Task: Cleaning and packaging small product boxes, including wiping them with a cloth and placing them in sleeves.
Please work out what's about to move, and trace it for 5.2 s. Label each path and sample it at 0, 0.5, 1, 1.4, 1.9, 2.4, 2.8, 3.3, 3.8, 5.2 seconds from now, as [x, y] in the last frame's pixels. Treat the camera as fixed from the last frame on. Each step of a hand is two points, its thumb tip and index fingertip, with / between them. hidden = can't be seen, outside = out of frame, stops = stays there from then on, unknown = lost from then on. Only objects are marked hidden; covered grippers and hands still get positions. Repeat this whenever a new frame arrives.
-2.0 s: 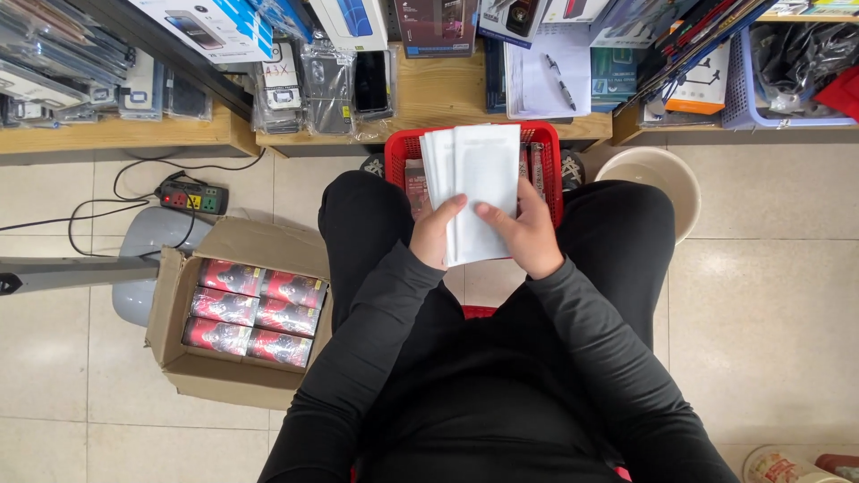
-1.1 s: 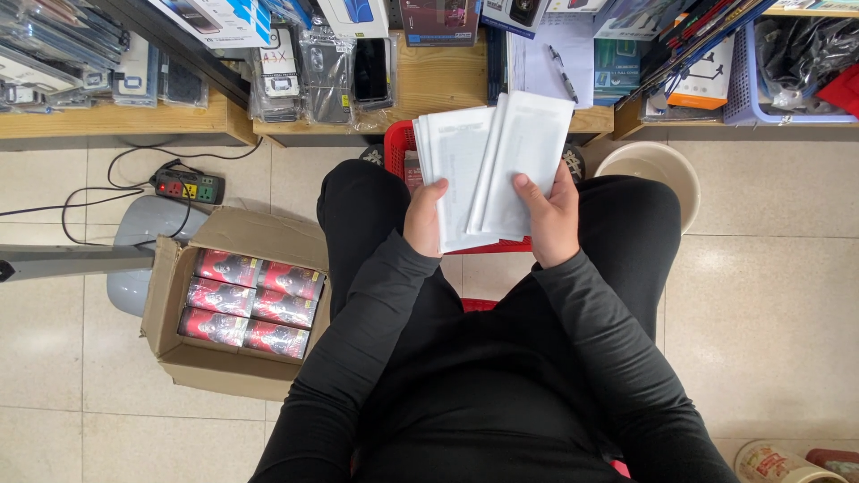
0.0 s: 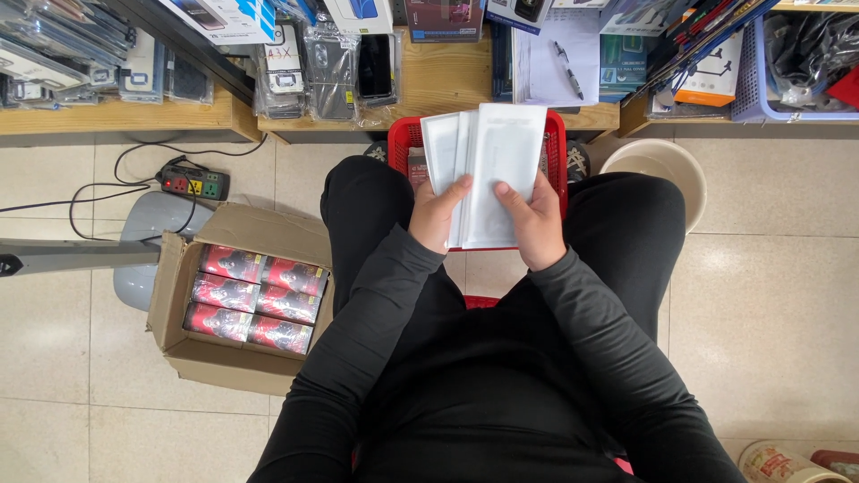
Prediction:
stack of white sleeves: [487, 176] [491, 171] [499, 167] [491, 175] [505, 168] [519, 169] [508, 188] [530, 180] [581, 146] [572, 149]
red screen protector box: [416, 169] [416, 169] [416, 169] [416, 169] [416, 169] [416, 169] [416, 169] [416, 169] [434, 159] [442, 102]
left hand: [475, 172]/[472, 164] [461, 166]/[462, 159] [450, 171]/[454, 164] [469, 167]/[468, 158] [451, 167]/[452, 161] [459, 165]/[477, 149] [468, 170]/[492, 183] [495, 170]/[507, 187] [431, 180]/[423, 179] [439, 144]/[415, 139]
right hand: [496, 173]/[505, 165] [508, 167]/[517, 160] [524, 159]/[530, 153] [499, 171]/[506, 165] [524, 161]/[526, 155] [510, 172]/[522, 157] [484, 203]/[507, 176] [495, 196]/[514, 175] [559, 142]/[564, 151] [548, 143]/[554, 142]

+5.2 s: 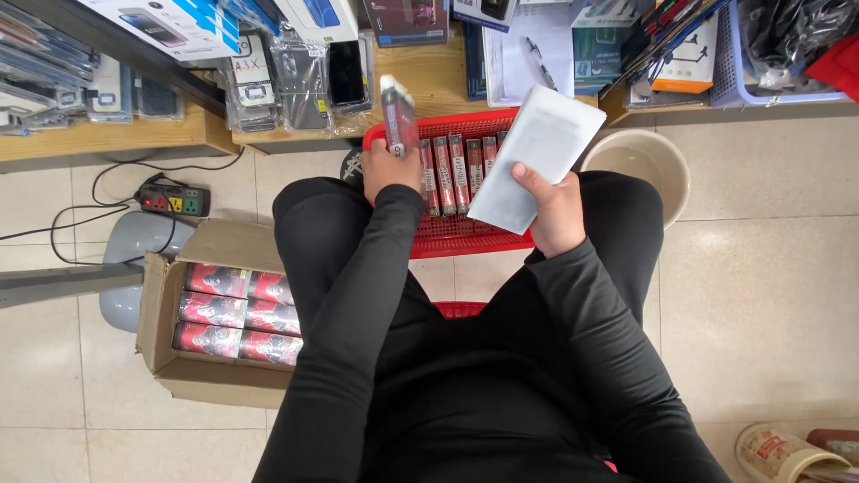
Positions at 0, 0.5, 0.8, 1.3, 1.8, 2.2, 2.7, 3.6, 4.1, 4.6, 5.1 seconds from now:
stack of white sleeves: [536, 160] [519, 186] [518, 198] [540, 189] [505, 204] [565, 179] [541, 192] [484, 216] [458, 200] hidden hidden
red screen protector box: [399, 121] [450, 188] [437, 213] [443, 216] [422, 245] [445, 251] [442, 266] [437, 259] [436, 248] [429, 279] [422, 283]
left hand: [411, 155]/[386, 150] [436, 211]/[427, 183] [430, 203]/[421, 178] [434, 215]/[430, 184] [448, 224]/[438, 187] [465, 241]/[450, 215] [471, 243]/[449, 210] [470, 239]/[443, 205] [456, 224]/[421, 183] [439, 210]/[413, 191] [439, 211]/[449, 204]
right hand: [510, 155]/[517, 153] [493, 200]/[510, 175] [487, 217]/[500, 193] [512, 212]/[516, 159] [477, 227]/[491, 189] [573, 188]/[547, 171] [519, 206]/[528, 187] [463, 228]/[477, 209] [479, 211]/[496, 173] [475, 207]/[497, 186] [484, 207]/[470, 204]

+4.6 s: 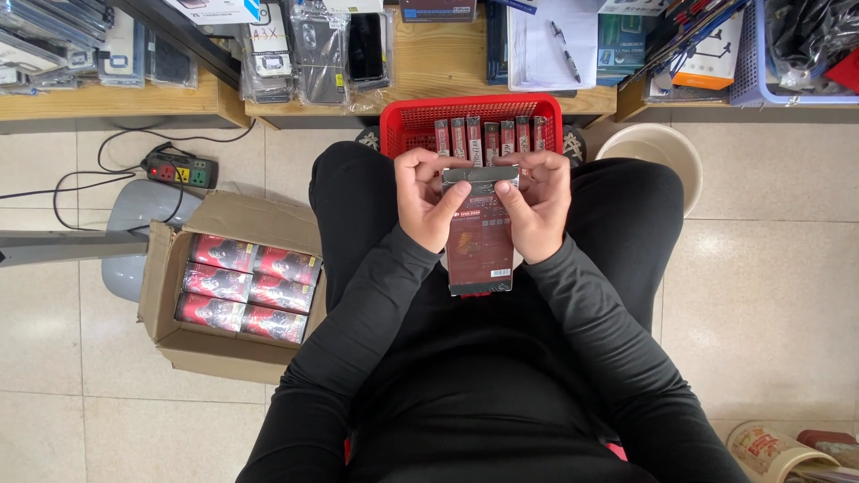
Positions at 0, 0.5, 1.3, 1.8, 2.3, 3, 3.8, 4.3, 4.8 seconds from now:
red screen protector box: [479, 231] [476, 237] [476, 239] [501, 207] [461, 203] [429, 205] [450, 143] [473, 147] [448, 130]
gray cleaning cloth: hidden hidden hidden hidden hidden outside [448, 134] [527, 100] [445, 136]
left hand: [467, 181]/[441, 160] [468, 181]/[478, 175] [458, 177]/[478, 190] [520, 225]/[503, 158] [469, 196]/[443, 128] [387, 149]/[438, 126] [402, 86]/[448, 74] [451, 86]/[476, 86] [403, 53]/[460, 51]
right hand: [503, 179]/[527, 159] [514, 179]/[498, 176] [523, 172]/[496, 189] [529, 147]/[534, 159] [545, 120]/[515, 126] outside [435, 193]/[421, 129] [556, 87]/[527, 80] [423, 193]/[412, 134]

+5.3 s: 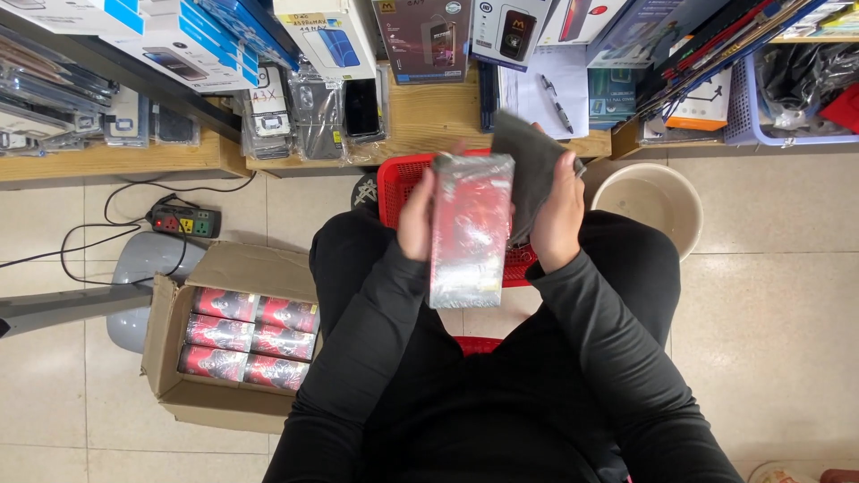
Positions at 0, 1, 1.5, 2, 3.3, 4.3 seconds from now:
red screen protector box: [470, 229] [456, 229] [405, 188] [465, 225] [471, 243] [462, 241]
gray cleaning cloth: [530, 168] [506, 178] [452, 262] [516, 184] [505, 180] [501, 190]
left hand: [430, 159]/[475, 147] [432, 164]/[459, 138] [374, 146]/[403, 139] [424, 165]/[439, 141] [467, 187]/[482, 160] [447, 167]/[452, 175]
right hand: [569, 155]/[531, 134] [526, 209]/[499, 149] [487, 307]/[444, 245] [542, 205]/[510, 153] [531, 183]/[507, 150] [529, 176]/[486, 172]

